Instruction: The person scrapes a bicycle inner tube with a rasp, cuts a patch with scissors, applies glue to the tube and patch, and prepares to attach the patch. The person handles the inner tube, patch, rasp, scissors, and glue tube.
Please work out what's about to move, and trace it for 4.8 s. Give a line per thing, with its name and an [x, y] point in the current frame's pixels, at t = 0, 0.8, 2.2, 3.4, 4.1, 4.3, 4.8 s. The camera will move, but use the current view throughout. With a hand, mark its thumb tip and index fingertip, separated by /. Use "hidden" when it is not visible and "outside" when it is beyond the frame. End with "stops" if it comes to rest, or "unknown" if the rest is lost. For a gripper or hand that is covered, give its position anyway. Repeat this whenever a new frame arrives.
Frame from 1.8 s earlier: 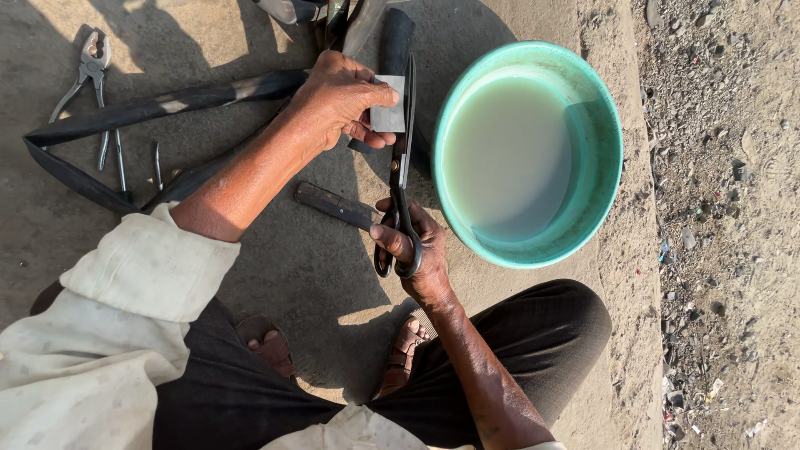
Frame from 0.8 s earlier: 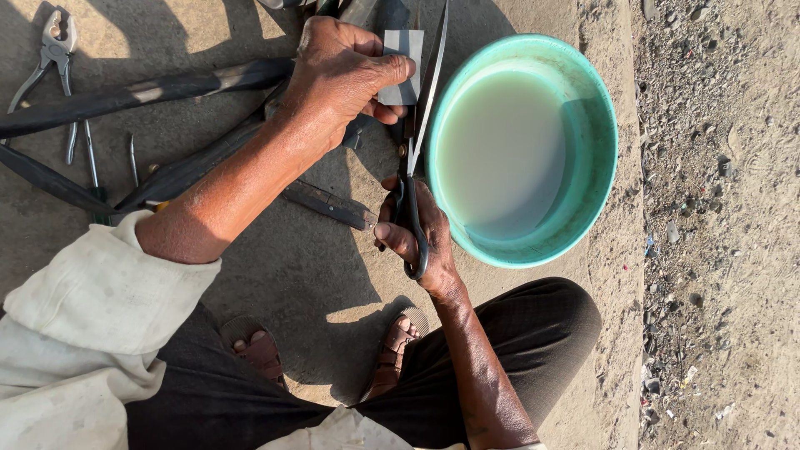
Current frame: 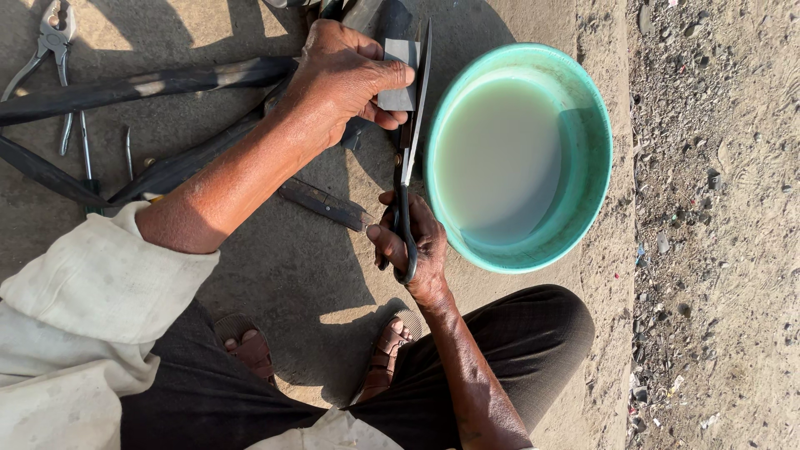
large black-handled scissors: [405, 166] [432, 163] [412, 159] [411, 162] [413, 149] stops
small grey rubber patch: [399, 75] [396, 39] [400, 42] [401, 56] [408, 85] [409, 87] [402, 83]
left hand: [403, 68]/[397, 77] [403, 42]/[397, 48] [403, 45]/[401, 51] [404, 56]/[403, 60] [411, 68]/[413, 77] [412, 70]/[411, 79] [405, 70]/[409, 79]
right hand: [373, 231]/[384, 199] [393, 215]/[398, 186] [379, 235]/[392, 186] [375, 227]/[389, 195] [372, 216]/[389, 178] [374, 215]/[387, 182] [377, 216]/[393, 184]

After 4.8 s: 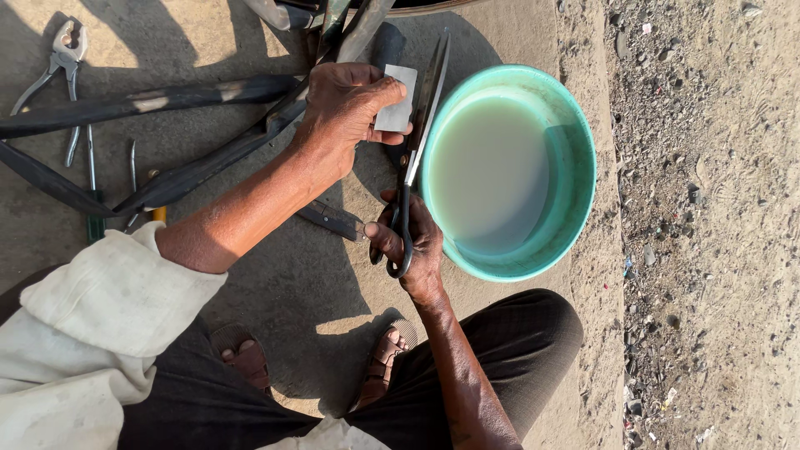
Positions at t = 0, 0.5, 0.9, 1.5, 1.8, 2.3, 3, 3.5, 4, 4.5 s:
small grey rubber patch: [396, 99] [377, 51] [379, 66] [387, 86] [385, 88] [378, 89] [383, 63] [389, 72] [388, 85] [388, 86]
left hand: [399, 86]/[403, 95] [385, 52]/[381, 55] [384, 64]/[378, 63] [391, 76]/[385, 79] [392, 77]/[386, 82] [387, 79]/[381, 83] [387, 63]/[388, 58] [389, 69]/[391, 73] [393, 78]/[390, 85] [396, 83]/[394, 89]
right hand: [371, 227]/[387, 195] [367, 242]/[379, 194] [369, 244]/[380, 192] [371, 233]/[386, 189] [370, 230]/[386, 193] [369, 229]/[383, 200] [378, 234]/[377, 197] [365, 239]/[376, 194] [364, 231]/[377, 191] [362, 228]/[377, 189]

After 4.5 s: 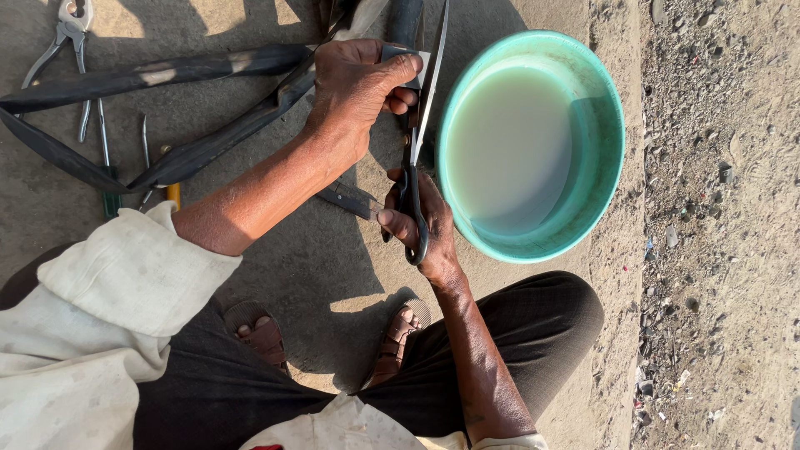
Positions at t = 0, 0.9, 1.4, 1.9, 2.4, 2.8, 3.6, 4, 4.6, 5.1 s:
small grey rubber patch: [405, 66] [409, 80] [409, 79] [405, 71] [404, 64] [404, 57] [412, 75] [410, 83] [413, 90] [407, 74]
right hand: [377, 214]/[391, 175] [380, 211]/[398, 171] [387, 210]/[402, 173] [387, 214]/[401, 176] [387, 214]/[402, 181] [388, 217]/[401, 184] [388, 218]/[402, 172] [385, 218]/[399, 170] [379, 215]/[404, 170] [381, 217]/[407, 178]

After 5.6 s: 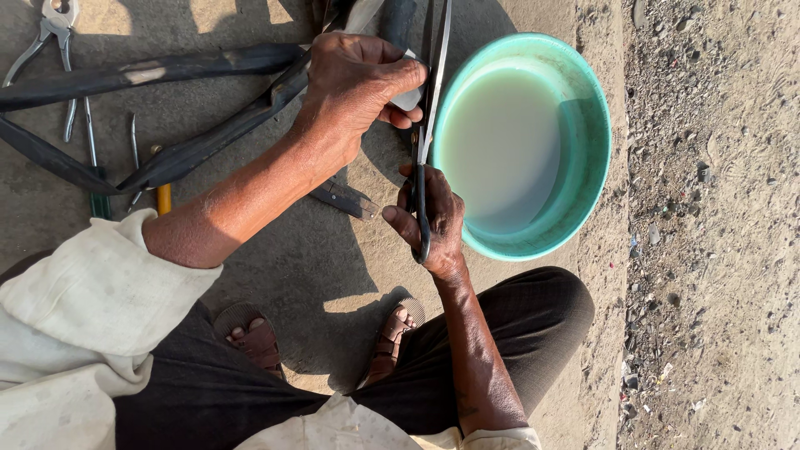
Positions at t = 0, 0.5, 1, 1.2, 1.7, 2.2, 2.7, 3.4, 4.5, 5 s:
small grey rubber patch: [408, 82] [404, 73] [399, 62] [402, 61] [409, 75] [408, 77] [404, 67] [400, 58] [406, 79] [403, 80]

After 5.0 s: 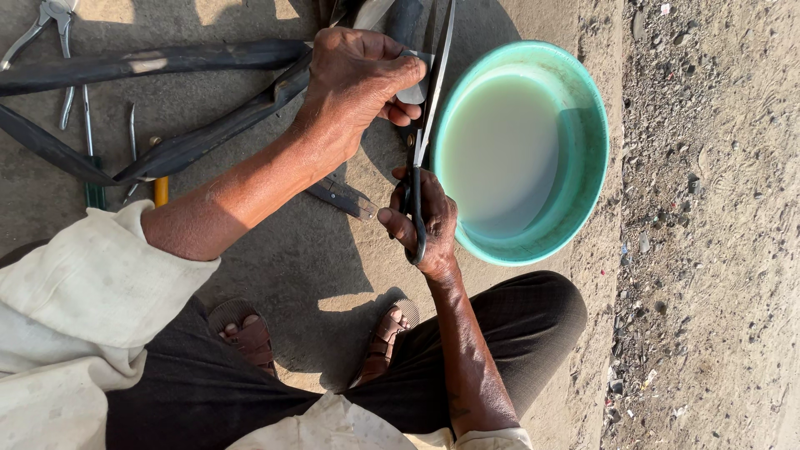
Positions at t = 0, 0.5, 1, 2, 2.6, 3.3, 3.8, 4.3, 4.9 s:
large black-handled scissors: [419, 145] [420, 142] [421, 145] [413, 151] [399, 161] [405, 198] stops
small grey rubber patch: [414, 77] [412, 86] [406, 81] [393, 64] outside hidden hidden hidden outside
flat rasp with wooden block: [336, 195] [336, 195] [336, 195] [336, 195] [336, 195] [336, 195] [336, 195] [345, 182] [435, 194]
left hand: [416, 61]/[418, 68] [417, 68]/[417, 77] [412, 62]/[414, 71] [404, 55]/[399, 63] outside [441, 78]/[448, 48] [430, 54]/[439, 69] unknown
right hand: [376, 213]/[396, 173] [377, 211]/[399, 169] [379, 213]/[400, 174] [381, 218]/[401, 181] [381, 213]/[416, 171] [420, 22]/outside outside/[412, 4] [356, 196]/[363, 169] [413, 175]/[403, 150]

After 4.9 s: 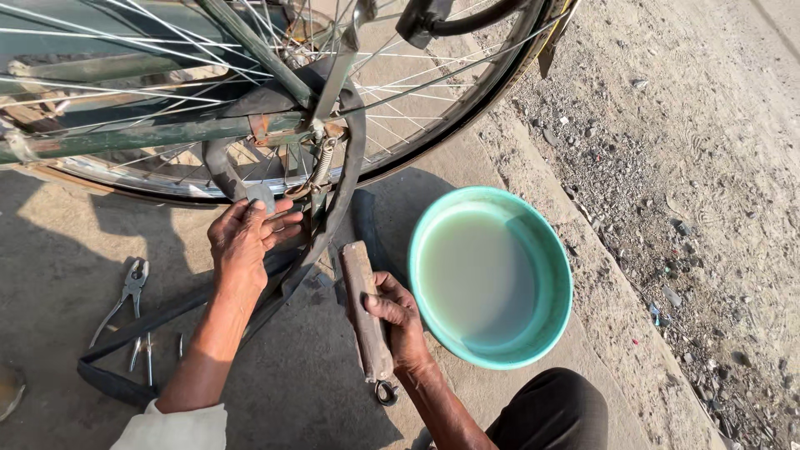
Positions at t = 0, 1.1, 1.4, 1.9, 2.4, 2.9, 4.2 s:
small grey rubber patch: [260, 200] [309, 223] [323, 228] [342, 236] [354, 249] [367, 264] [371, 264]
flat rasp with wooden block: [366, 312] [395, 241] [240, 138] [367, 247] [353, 243] [391, 210] [400, 220]
left hand: [258, 198]/[266, 198] [310, 233]/[320, 232] [313, 240]/[323, 241] [332, 245]/[334, 235] [355, 265]/[364, 256] [365, 274]/[372, 265] [361, 275]/[373, 262]
right hand: [365, 303]/[360, 285] [394, 235]/[424, 188] [269, 177]/[294, 104] [366, 245]/[383, 208] [356, 230]/[379, 172] [393, 211]/[427, 162] [401, 206]/[433, 159]

